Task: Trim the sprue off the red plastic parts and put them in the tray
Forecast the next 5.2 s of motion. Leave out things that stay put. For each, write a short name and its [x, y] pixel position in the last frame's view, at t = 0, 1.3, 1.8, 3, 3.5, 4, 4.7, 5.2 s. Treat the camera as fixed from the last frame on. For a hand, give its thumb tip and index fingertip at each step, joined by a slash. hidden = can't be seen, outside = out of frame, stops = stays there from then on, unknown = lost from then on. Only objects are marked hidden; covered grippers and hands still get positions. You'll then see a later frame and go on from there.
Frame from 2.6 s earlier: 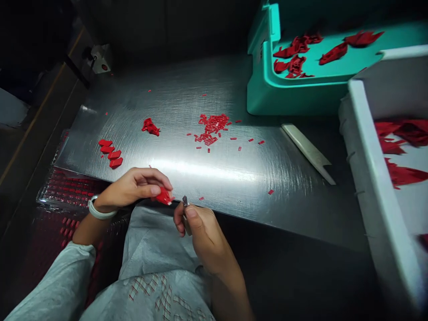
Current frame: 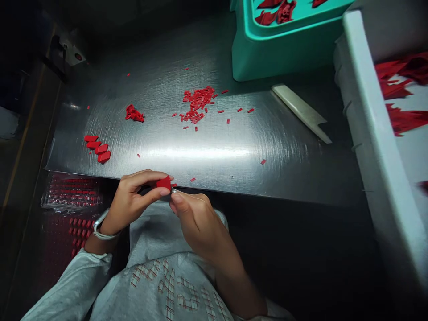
small metal trimming knife: [174, 192] [170, 186] [176, 184] [174, 193] [192, 183] [189, 184] [184, 183] [187, 191]
red plastic part: [164, 184] [84, 155] stops
red plastic part: [138, 117] [142, 119] [147, 168] [165, 184] [152, 176] [134, 158] [114, 139] [114, 139]
red plastic part: [130, 111] [130, 111] [130, 111] [130, 111] [130, 111] [130, 111] [174, 161] [178, 178]
left hand: [175, 186]/[172, 184] [140, 125]/[143, 117] [153, 165]/[159, 173] [173, 186]/[176, 188] [155, 173]/[157, 173] [122, 126]/[121, 117] [177, 167]/[163, 165] [186, 187]/[175, 173]
right hand: [171, 186]/[178, 218] [166, 184]/[172, 212] [175, 182]/[173, 210] [176, 188]/[177, 220] [191, 175]/[184, 208] [188, 178]/[182, 211] [186, 179]/[168, 210] [191, 185]/[175, 219]

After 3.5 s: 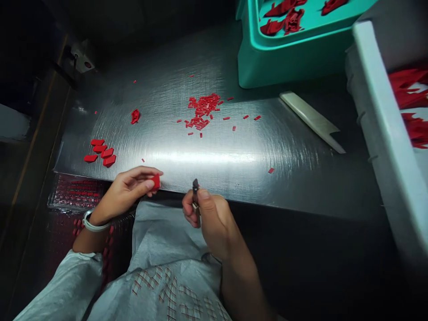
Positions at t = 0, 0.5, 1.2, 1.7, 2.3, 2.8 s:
small metal trimming knife: [195, 190] [192, 191] [187, 190] [190, 199] [188, 199] [181, 192]
red plastic part: [156, 182] [138, 163] [120, 144] stops
red plastic part: [135, 116] [135, 116] [177, 169] [182, 185] [180, 189] [172, 185]
left hand: [159, 179]/[161, 178] [127, 131]/[126, 122] [180, 175]/[166, 172] [189, 195]/[178, 180] [185, 199]/[184, 183] [180, 193]/[177, 180]
right hand: [195, 182]/[187, 215] [192, 186]/[186, 218] [189, 187]/[171, 216] [194, 193]/[177, 226] [189, 194]/[183, 229] [180, 188]/[179, 222]

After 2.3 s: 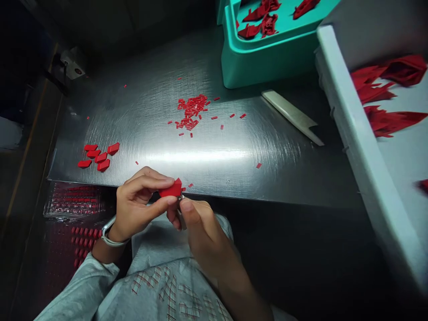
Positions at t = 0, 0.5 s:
small metal trimming knife: [181, 198] [174, 191]
red plastic part: [172, 189] [164, 185]
right hand: [180, 193]/[177, 228] [172, 187]/[174, 222]

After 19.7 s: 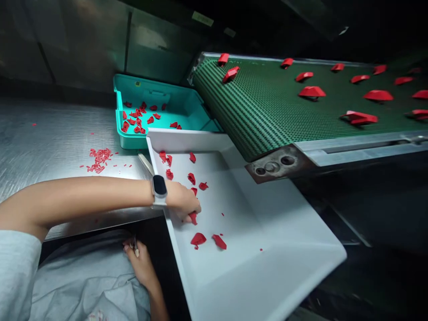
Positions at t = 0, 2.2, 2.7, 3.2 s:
small metal trimming knife: [135, 244] [148, 245] [143, 249] [140, 247]
handful of red plastic parts: [193, 217] [47, 177] stops
right hand: [123, 244]/[123, 244] [134, 247]/[135, 245] [131, 249]/[130, 250] [128, 246]/[128, 247]

